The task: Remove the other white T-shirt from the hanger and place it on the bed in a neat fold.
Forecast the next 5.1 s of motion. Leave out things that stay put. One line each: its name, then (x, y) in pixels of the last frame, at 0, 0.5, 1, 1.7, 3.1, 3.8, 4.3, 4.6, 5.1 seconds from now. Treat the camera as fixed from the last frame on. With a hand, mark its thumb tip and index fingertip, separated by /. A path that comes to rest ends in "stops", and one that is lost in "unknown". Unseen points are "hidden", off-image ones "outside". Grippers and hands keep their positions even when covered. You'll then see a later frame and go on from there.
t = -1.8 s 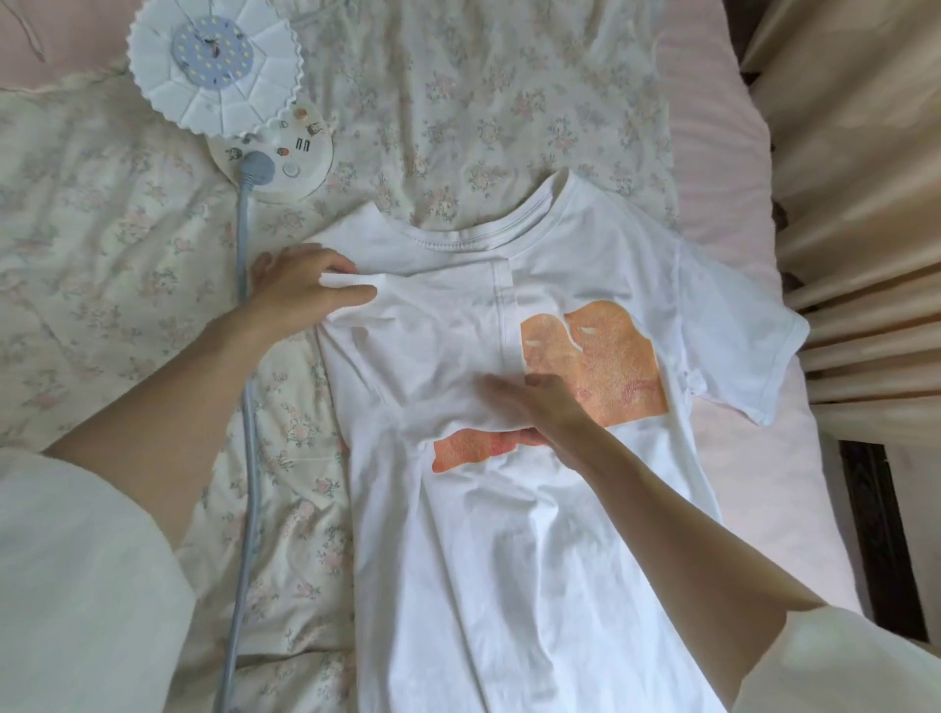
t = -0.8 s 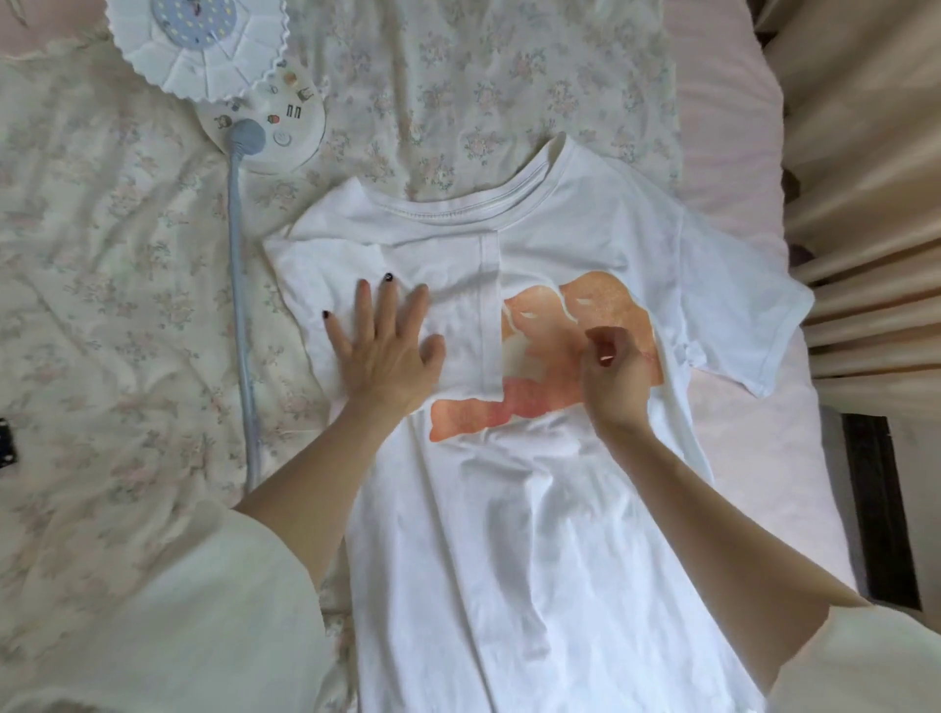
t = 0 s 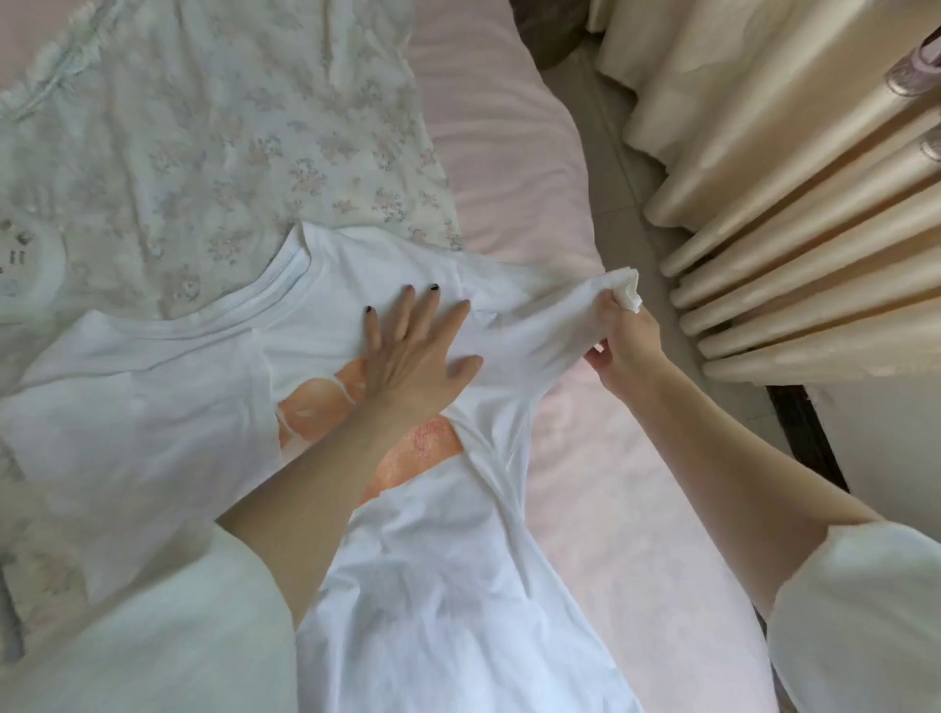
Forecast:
white T-shirt with orange print: (375, 507) (368, 506) (350, 530) (359, 543) (297, 673) (282, 677) (273, 709) (285, 688) (281, 696)
left hand: (477, 350)/(459, 295) (370, 268)/(411, 289) (258, 316)/(268, 322) (420, 635)/(377, 586) outside outside outside outside outside
right hand: (593, 295)/(595, 286) (462, 306)/(454, 289) (457, 478)/(430, 432) (565, 666)/(576, 654) outside outside outside outside outside

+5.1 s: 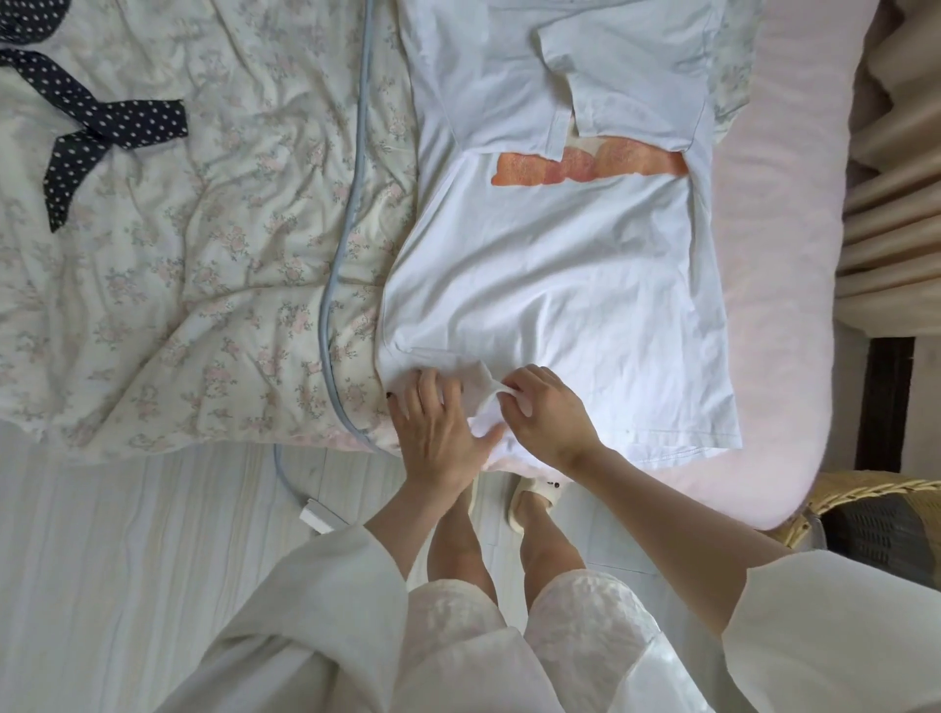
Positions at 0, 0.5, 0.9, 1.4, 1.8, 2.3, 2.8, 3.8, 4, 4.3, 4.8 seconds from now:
white T-shirt with orange print: (566, 228) (573, 231) (567, 234) (564, 234) (563, 244) (580, 242) (562, 242) (565, 207) (570, 196) (577, 254) (569, 314)
left hand: (495, 432)/(452, 410) (361, 441)/(389, 441) (372, 496)/(400, 465) (499, 416)/(510, 405) (565, 399)/(594, 362) (588, 400)/(600, 373) (530, 198)/(541, 171) (477, 33)/(453, 5) (469, 9)/outside (455, 135)/(477, 95) (459, 375)/(485, 343)
right hand: (506, 392)/(506, 393) (563, 472)/(532, 445) (549, 491)/(508, 474) (706, 413)/(706, 392) (719, 421)/(725, 434) (750, 434)/(755, 414) (663, 236)/(689, 199) (643, 44)/outside (671, 5)/outside (705, 149)/(710, 123) (720, 352)/(685, 325)

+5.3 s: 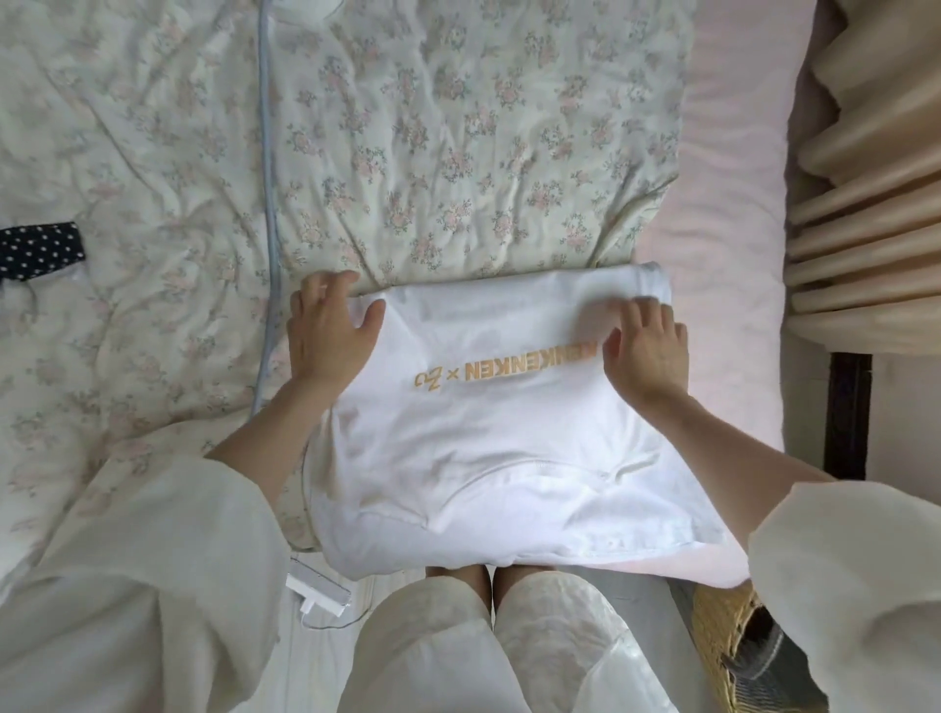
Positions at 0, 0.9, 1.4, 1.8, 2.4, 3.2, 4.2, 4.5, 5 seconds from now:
white T-shirt with orange print: (507, 419) (499, 365) (501, 362) (501, 363) (509, 358) (513, 351) (514, 193) (510, 241) (494, 291)
left hand: (375, 305)/(355, 287) (320, 180)/(326, 213) (373, 194)/(373, 210) (355, 182)/(351, 185) (452, 214)/(446, 189) (497, 241)/(494, 181) outside (332, 200)/(355, 185) (370, 345)/(372, 337)
right hand: (623, 337)/(621, 309) (578, 210)/(580, 163) (520, 245)/(524, 195) (519, 246)/(523, 198) (664, 214)/(682, 194) (703, 192)/(707, 170) (717, 13)/outside (698, 194)/(683, 181) (620, 353)/(607, 343)

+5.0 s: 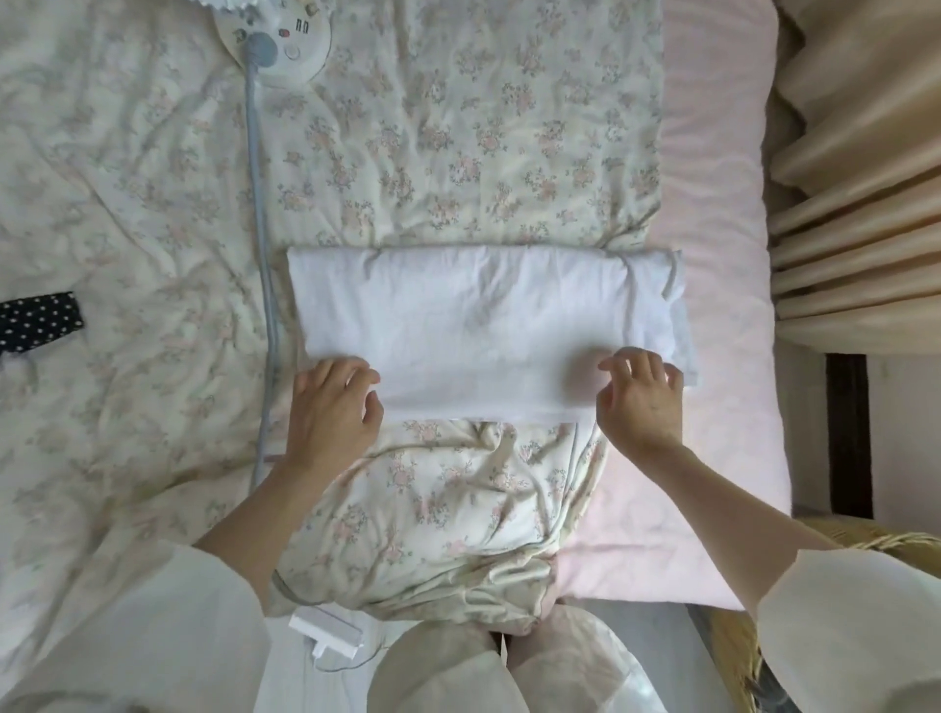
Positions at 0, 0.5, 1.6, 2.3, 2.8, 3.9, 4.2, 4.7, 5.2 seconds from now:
left hand: (369, 397)/(370, 387) (419, 301)/(409, 258) (566, 328)/(558, 278) (567, 329)/(556, 282) (633, 409)/(640, 368) (599, 379)/(620, 391) (603, 379)/(628, 388) (612, 415)/(638, 389) (637, 391)/(636, 409)
right hand: (616, 389)/(602, 377) (508, 294)/(503, 257) (693, 250)/(683, 270) (689, 321)/(691, 327) (668, 336)/(677, 348) (653, 307)/(672, 311) (693, 294)/(692, 297) (692, 282)/(683, 308) (694, 268)/(702, 269)

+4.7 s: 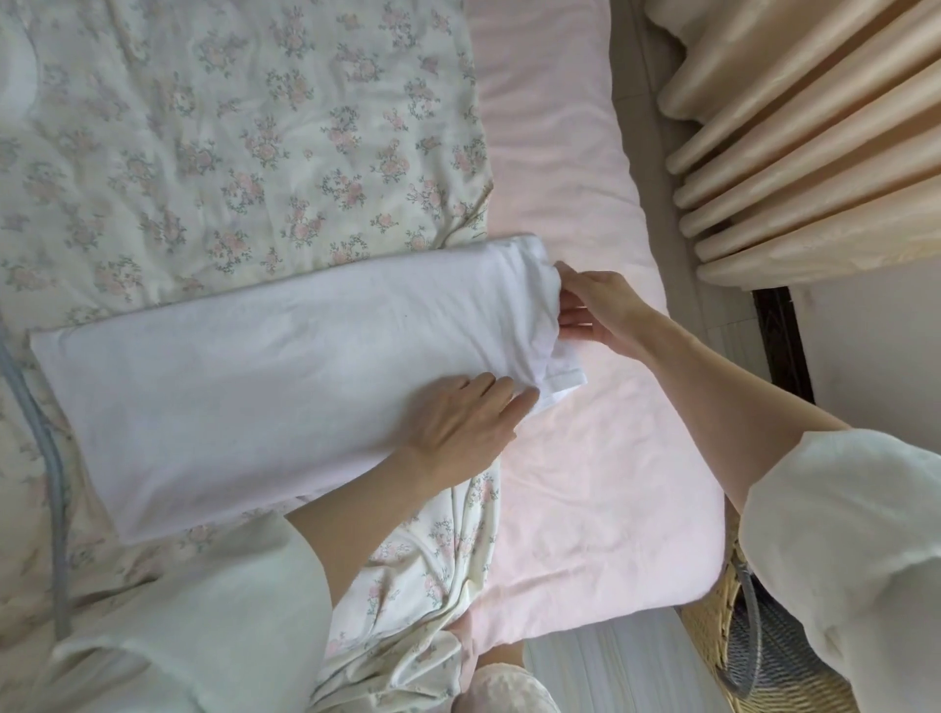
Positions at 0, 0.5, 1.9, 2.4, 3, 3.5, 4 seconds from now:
left hand: (496, 439)/(517, 403) (506, 413)/(516, 430) (462, 441)/(460, 435) (431, 460)/(450, 455) (480, 434)/(510, 379) (490, 415)/(513, 373) (284, 352)/(265, 307)
right hand: (548, 267)/(545, 299) (552, 248)/(555, 249) (538, 378)/(537, 393) (566, 371)/(558, 379) (539, 244)/(545, 251) (519, 244)/(504, 203) (534, 288)/(553, 248)

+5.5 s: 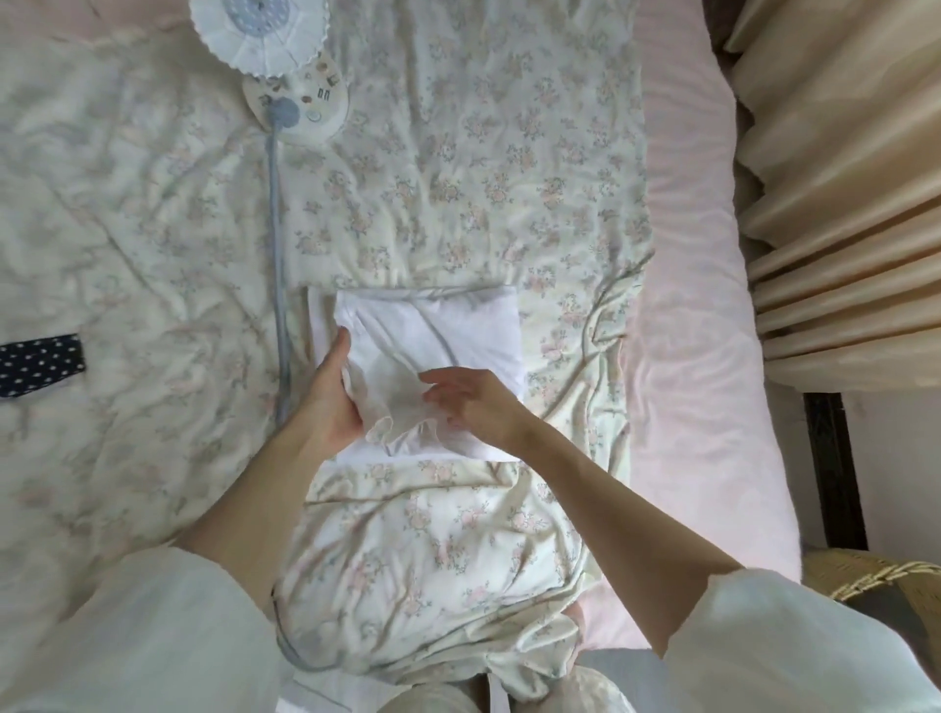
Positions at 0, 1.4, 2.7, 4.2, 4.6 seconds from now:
left hand: (348, 322)/(385, 350) (345, 295)/(335, 311) (340, 359)/(337, 388) (346, 351)/(341, 383) (362, 321)/(333, 319)
right hand: (438, 399)/(419, 382) (462, 358)/(461, 310) (454, 403)/(464, 353) (448, 348)/(444, 310) (474, 378)/(473, 340)

